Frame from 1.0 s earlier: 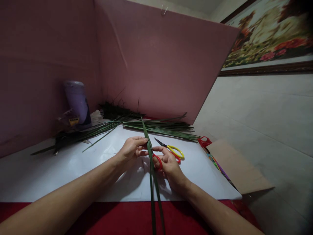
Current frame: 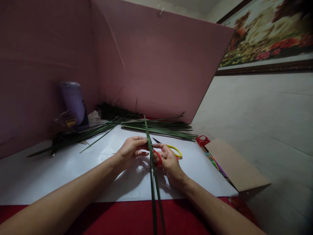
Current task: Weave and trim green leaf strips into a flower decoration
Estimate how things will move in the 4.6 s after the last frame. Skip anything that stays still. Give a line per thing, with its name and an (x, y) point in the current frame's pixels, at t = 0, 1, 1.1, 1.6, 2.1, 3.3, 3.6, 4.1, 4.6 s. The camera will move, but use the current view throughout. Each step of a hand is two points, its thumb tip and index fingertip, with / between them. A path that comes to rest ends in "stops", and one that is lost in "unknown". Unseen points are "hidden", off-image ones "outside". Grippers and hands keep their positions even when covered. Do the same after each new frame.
small red-handled scissors: (156, 155) (173, 143) (174, 143) (174, 147) (158, 157) stops
long green palm leaf strip: (151, 153) (167, 160) (167, 160) (170, 163) (152, 159) stops
left hand: (149, 140)/(149, 142) (167, 180)/(170, 177) (167, 179)/(173, 176) (172, 188)/(175, 190) (145, 147)/(147, 142) (148, 142)/(145, 141) (149, 144)/(148, 141) (151, 143)/(147, 144) (151, 140)/(148, 143)
right hand: (153, 152)/(154, 147) (170, 143)/(175, 133) (171, 143)/(176, 133) (169, 149)/(175, 135) (154, 161)/(156, 145) (151, 160)/(154, 147) stops

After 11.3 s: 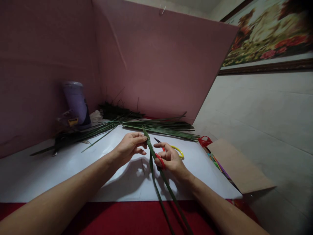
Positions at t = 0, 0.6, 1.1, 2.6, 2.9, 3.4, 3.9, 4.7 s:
small red-handled scissors: (158, 158) (158, 157) (157, 156) (158, 156) (158, 155) (159, 151) (160, 151) (169, 143)
long green palm leaf strip: (156, 159) (157, 162) (158, 164) (160, 167) (159, 167) (160, 169) (161, 167) (167, 158)
narrow green palm leaf strip: hidden hidden hidden hidden hidden hidden (152, 157) (152, 179)
left hand: (149, 139)/(147, 141) (151, 142)/(147, 144) (152, 143)/(148, 145) (154, 147)/(150, 149) (154, 148)/(150, 149) (154, 151)/(150, 152) (145, 139)/(145, 141) (157, 150)/(154, 152)
right hand: (154, 159)/(156, 148) (154, 159)/(156, 147) (154, 158)/(156, 147) (154, 155)/(156, 148) (155, 153)/(157, 146) (157, 152)/(158, 145) (157, 149)/(159, 147) (164, 144)/(168, 139)

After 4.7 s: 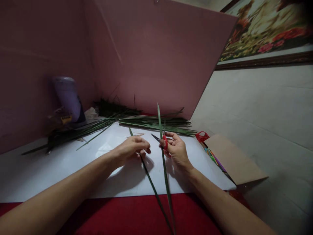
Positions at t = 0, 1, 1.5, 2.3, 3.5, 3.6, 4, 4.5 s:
small red-handled scissors: (165, 138) (159, 144) (156, 148) (157, 146) (159, 144) (159, 145) (163, 139) (172, 127)
long green palm leaf strip: (163, 153) (147, 137) (145, 136) (141, 133) (137, 111) (146, 127) (156, 128) (165, 123)
narrow green palm leaf strip: (148, 175) (149, 159) (146, 157) (142, 151) (133, 134) (132, 132) (136, 137) (141, 135)
left hand: (152, 146)/(150, 148) (152, 140)/(146, 144) (151, 138)/(144, 143) (145, 136)/(142, 138) (148, 134)/(146, 137) (151, 138)/(149, 141) (159, 152)/(158, 155) (167, 179)/(169, 182)
right hand: (160, 140)/(164, 135) (156, 145)/(157, 142) (151, 150)/(153, 144) (152, 149)/(154, 145) (155, 147)/(157, 140) (154, 147)/(155, 142) (150, 156)/(151, 150) (166, 127)/(168, 124)

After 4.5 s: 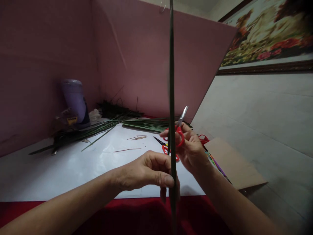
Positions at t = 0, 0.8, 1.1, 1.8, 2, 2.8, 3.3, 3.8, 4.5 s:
small red-handled scissors: (179, 132) (160, 147) (158, 149) (160, 148) (159, 149) (156, 151) (156, 150) (156, 150) (159, 146)
long green palm leaf strip: (173, 127) (149, 140) (149, 137) (147, 136) (146, 135) (147, 138) (144, 129) (145, 134) (152, 131)
narrow green palm leaf strip: (147, 138) (152, 135) (153, 136) (151, 137) (151, 137) (149, 132) (143, 130) (136, 135) (142, 137)
left hand: (176, 182)/(178, 184) (154, 144)/(151, 146) (153, 143)/(151, 144) (152, 141)/(151, 144) (152, 140)/(150, 142) (152, 143)/(151, 138) (149, 144)/(151, 141) (150, 142)/(148, 145) (150, 138)/(144, 142)
right hand: (174, 132)/(174, 128) (154, 149)/(159, 145) (153, 154)/(156, 147) (154, 151)/(157, 145) (155, 152)/(156, 145) (152, 154)/(155, 148) (153, 153)/(155, 148) (152, 155)/(154, 147) (158, 150)/(159, 143)

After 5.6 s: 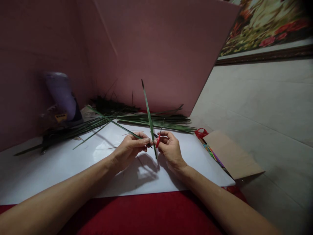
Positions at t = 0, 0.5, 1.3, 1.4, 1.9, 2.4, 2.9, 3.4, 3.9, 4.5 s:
small red-handled scissors: (159, 138) (156, 140) (155, 150) (154, 150) (154, 148) (154, 148) (154, 149) (152, 149) (149, 152) (149, 152)
long green palm leaf strip: (150, 122) (146, 122) (129, 113) (128, 112) (126, 114) (125, 113) (126, 112) (127, 100) (125, 110) (124, 111)
narrow green palm leaf strip: (125, 129) (120, 130) (103, 114) (103, 114) (102, 114) (102, 113) (101, 111) (91, 89) (92, 104) (92, 105)
left hand: (150, 140)/(149, 141) (149, 139)/(148, 141) (141, 132)/(139, 134) (141, 132)/(139, 134) (139, 132)/(137, 134) (139, 131)/(136, 133) (140, 132)/(137, 134) (140, 130)/(138, 132) (139, 130)/(135, 132) (137, 131)/(135, 132)
right hand: (156, 140)/(159, 135) (154, 144)/(155, 136) (151, 155)/(152, 152) (150, 154)/(153, 153) (151, 152)/(154, 154) (151, 151)/(154, 154) (151, 153)/(154, 154) (149, 152)/(152, 153) (149, 158)/(150, 155) (150, 157)/(150, 155)

